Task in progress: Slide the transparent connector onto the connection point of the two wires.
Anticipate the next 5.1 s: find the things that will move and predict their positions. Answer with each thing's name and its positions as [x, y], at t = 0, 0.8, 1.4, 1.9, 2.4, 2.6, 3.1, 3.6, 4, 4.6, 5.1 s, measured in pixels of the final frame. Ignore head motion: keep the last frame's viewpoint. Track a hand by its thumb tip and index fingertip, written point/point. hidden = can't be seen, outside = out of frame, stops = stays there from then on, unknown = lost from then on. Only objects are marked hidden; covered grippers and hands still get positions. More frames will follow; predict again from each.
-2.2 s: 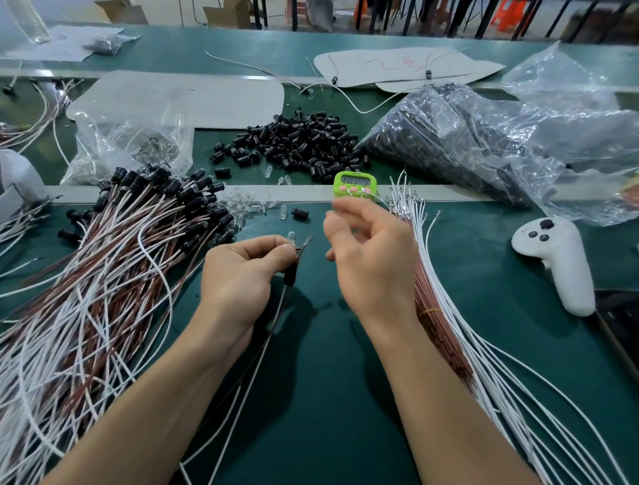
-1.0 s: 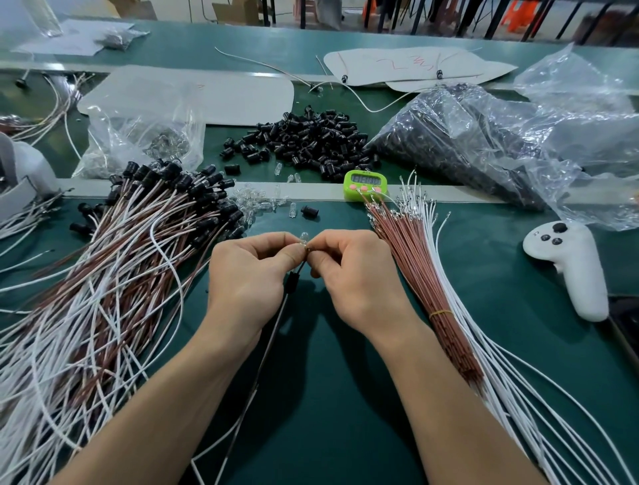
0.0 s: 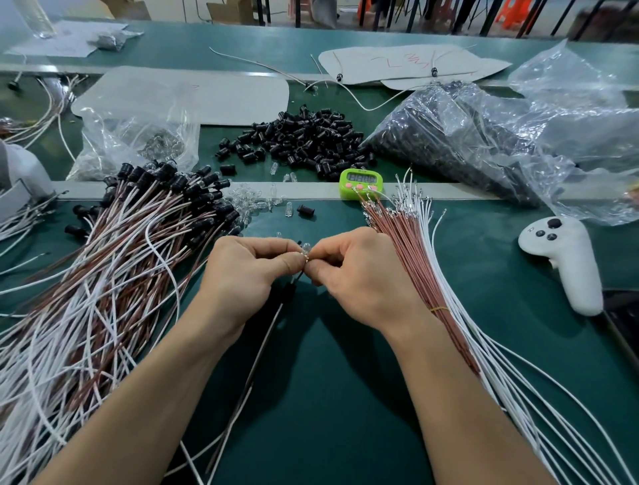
brown and white wire assembly with black sleeve: [279, 310] [279, 312] [277, 320] [275, 323] [275, 323] [275, 323] [269, 304] [263, 303] [257, 309] [255, 317] [248, 312]
transparent connector: [307, 253] [311, 261] [313, 269] [314, 274] [314, 267] [317, 267] [337, 244] [342, 243] [341, 244] [329, 253] [325, 252]
left hand: [304, 260]/[308, 260] [309, 270]/[311, 262] [310, 283]/[311, 276] [308, 288]/[311, 277] [311, 279]/[311, 268] [310, 276]/[307, 239] [299, 282]/[303, 269] [302, 262]/[311, 265] [305, 271]/[308, 268] [313, 268]/[311, 256] [309, 258]/[315, 271]
right hand: [306, 262]/[305, 269] [309, 273]/[313, 269] [313, 287]/[317, 285] [315, 293]/[313, 275] [317, 278]/[309, 266] [316, 278]/[308, 270] [331, 256]/[329, 247] [331, 258]/[329, 246] [333, 258]/[331, 248] [322, 266]/[321, 249] [319, 263]/[311, 248]

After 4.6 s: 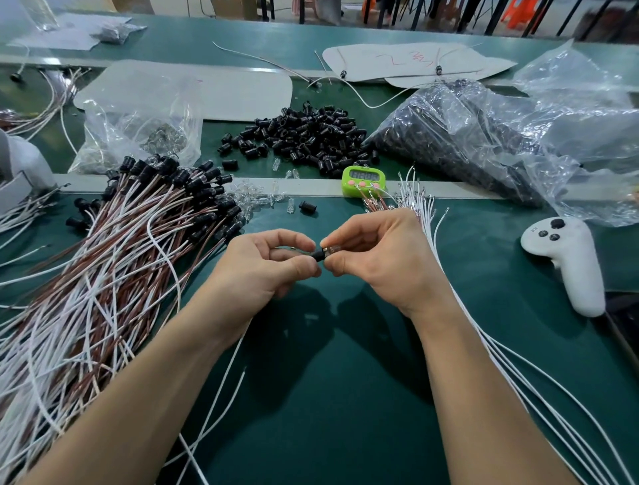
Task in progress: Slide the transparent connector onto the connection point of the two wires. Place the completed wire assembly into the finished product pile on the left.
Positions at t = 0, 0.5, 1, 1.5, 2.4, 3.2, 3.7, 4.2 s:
brown and white wire assembly with black sleeve: [256, 312] [248, 307] [251, 311] [258, 313] [263, 311] [149, 214] hidden hidden
banded bundle of brown wires: [379, 204] [379, 204] [379, 204] [379, 204] [379, 204] [379, 204] [379, 204] [429, 264]
left hand: [314, 265]/[312, 252] [310, 254]/[316, 268] [307, 259]/[317, 270] [321, 260]/[323, 270] [312, 229]/[322, 259] [98, 215]/[97, 248] [192, 240]/[194, 224] [330, 264]/[337, 256]
right hand: [323, 262]/[322, 246] [321, 259]/[312, 244] [329, 245]/[314, 241] [324, 247]/[317, 250] [315, 227]/[307, 245] [211, 156]/[223, 193] [272, 203]/[283, 220] [413, 245]/[406, 243]

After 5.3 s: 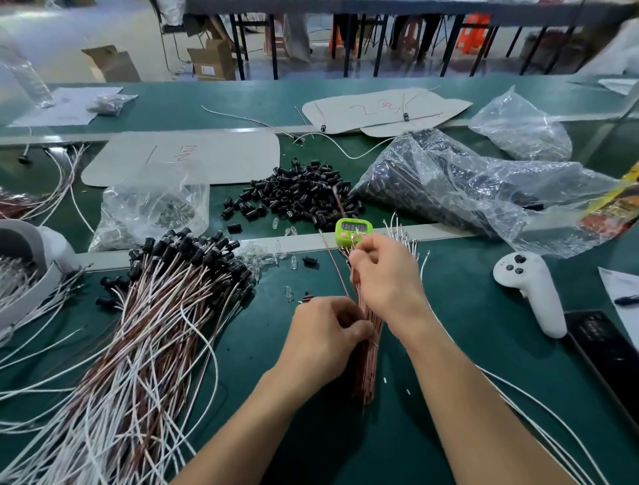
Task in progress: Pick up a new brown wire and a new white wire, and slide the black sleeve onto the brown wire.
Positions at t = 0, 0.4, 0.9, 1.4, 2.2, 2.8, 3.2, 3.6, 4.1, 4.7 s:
banded bundle of brown wires: [370, 338] [366, 365] stops
single brown wire: [350, 245] [350, 216] [349, 245] [349, 248] [356, 244] [356, 247] [365, 261] [360, 259] [342, 255] [321, 271]
black sleeve: [310, 262] [310, 262] [310, 262] [308, 257] [297, 282] [299, 282] [304, 279] [303, 281] [315, 271] [330, 260]
left hand: [369, 324]/[365, 325] [348, 301]/[344, 294] [290, 263]/[306, 254] [307, 264]/[313, 263] [295, 289]/[307, 274] [297, 284]/[306, 273] [303, 285]/[306, 274] [302, 287]/[303, 268] [293, 279]/[298, 277] [288, 324]/[306, 310]
right hand: [358, 251]/[351, 259] [352, 223]/[343, 229] [333, 255]/[331, 258] [336, 253]/[334, 257] [328, 262]/[329, 258] [322, 263]/[323, 260] [310, 274]/[314, 272] [304, 280]/[306, 279] [299, 288]/[298, 282] [333, 252]/[331, 247]

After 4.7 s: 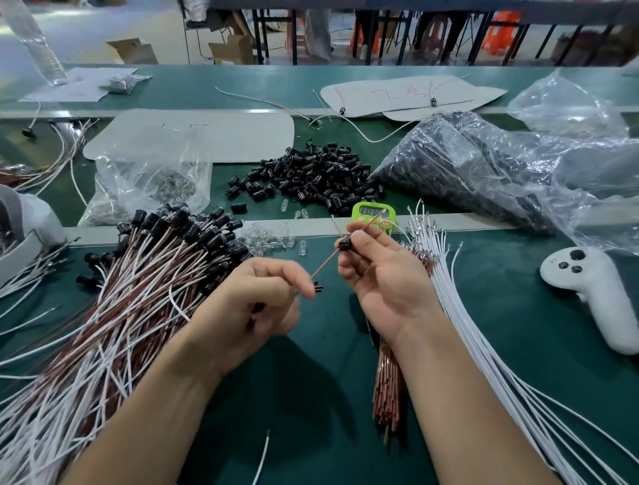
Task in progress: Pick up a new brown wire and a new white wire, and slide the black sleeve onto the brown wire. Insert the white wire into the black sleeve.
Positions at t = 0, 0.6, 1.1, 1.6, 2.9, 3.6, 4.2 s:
single brown wire: [334, 254] [305, 321] [293, 323] [279, 332] hidden [320, 268] [321, 268]
black sleeve: [344, 244] [321, 268] [320, 280] [319, 275] hidden [319, 273] [320, 274]
left hand: [291, 316]/[314, 299] [321, 279]/[319, 286] [323, 290]/[320, 282] [323, 286]/[323, 273] [314, 280]/[319, 267] [320, 284]/[319, 276] [322, 284]/[320, 278]
right hand: [349, 236]/[347, 228] [318, 258]/[312, 253] [332, 237]/[336, 241] [320, 251]/[331, 255] [314, 260]/[311, 264] [457, 301]/[463, 307] [462, 196]/[449, 211]

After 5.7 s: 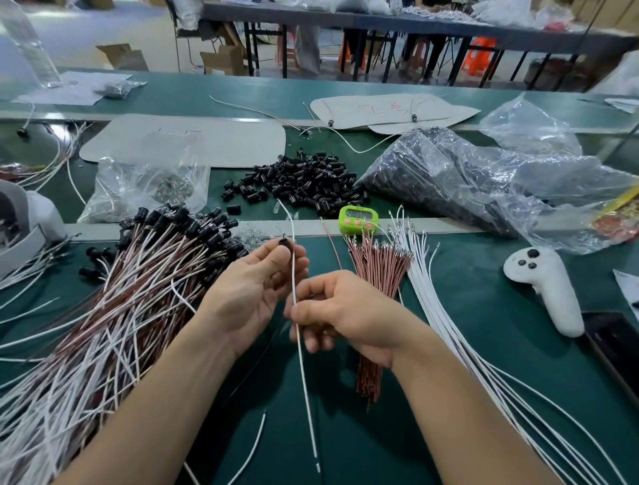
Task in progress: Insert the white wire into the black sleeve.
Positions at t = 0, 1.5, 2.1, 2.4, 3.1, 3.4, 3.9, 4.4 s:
single brown wire: [270, 345] [281, 326] hidden hidden hidden hidden hidden hidden
black sleeve: [285, 244] [312, 265] [312, 268] [315, 269] [309, 270] [305, 267] [299, 251] [266, 230]
single white wire: [299, 338] [378, 235] [375, 239] [374, 239] [372, 247] [369, 247] [340, 191] [306, 174]
left hand: [285, 250]/[296, 246] [311, 276]/[316, 271] [310, 278]/[313, 271] [313, 280]/[313, 273] [313, 279]/[310, 262] [314, 277]/[311, 265] [301, 259]/[302, 253] [266, 236]/[269, 233]
right hand: [291, 313]/[290, 315] [345, 241]/[343, 247] [338, 251]/[349, 248] [327, 257]/[337, 255] [321, 263]/[333, 263] [306, 268]/[319, 265] [296, 275]/[300, 275] [316, 289]/[322, 298]

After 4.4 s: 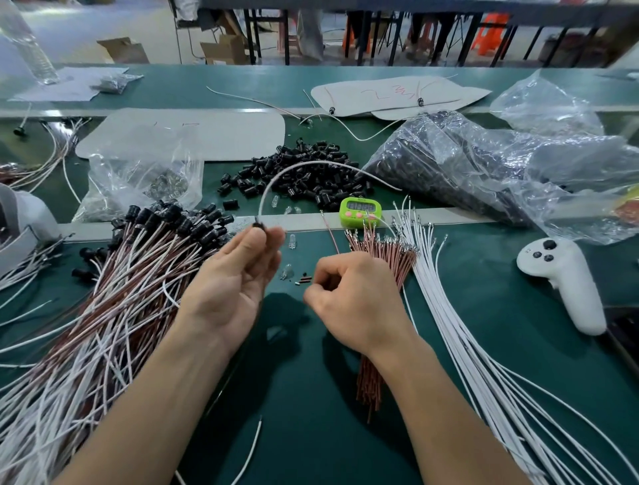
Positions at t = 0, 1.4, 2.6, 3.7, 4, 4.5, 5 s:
single brown wire: hidden [285, 341] [291, 323] [311, 346] [308, 348] [305, 339] [303, 349]
black sleeve: [259, 227] [287, 244] [255, 234] [296, 254] [298, 262] [290, 255] [296, 261]
single white wire: [300, 165] [303, 182] [323, 278] [407, 311] [404, 309] [400, 305] [401, 316]
left hand: [259, 233]/[262, 229] [290, 255]/[295, 250] [255, 234]/[258, 230] [302, 263]/[297, 246] [292, 256]/[295, 244] [283, 248]/[288, 242] [286, 252]/[295, 247]
right hand: [314, 288]/[320, 297] [298, 287]/[298, 284] [386, 267]/[392, 225] [300, 272]/[301, 291] [301, 272]/[303, 290] [306, 276]/[309, 297] [298, 271]/[293, 280]

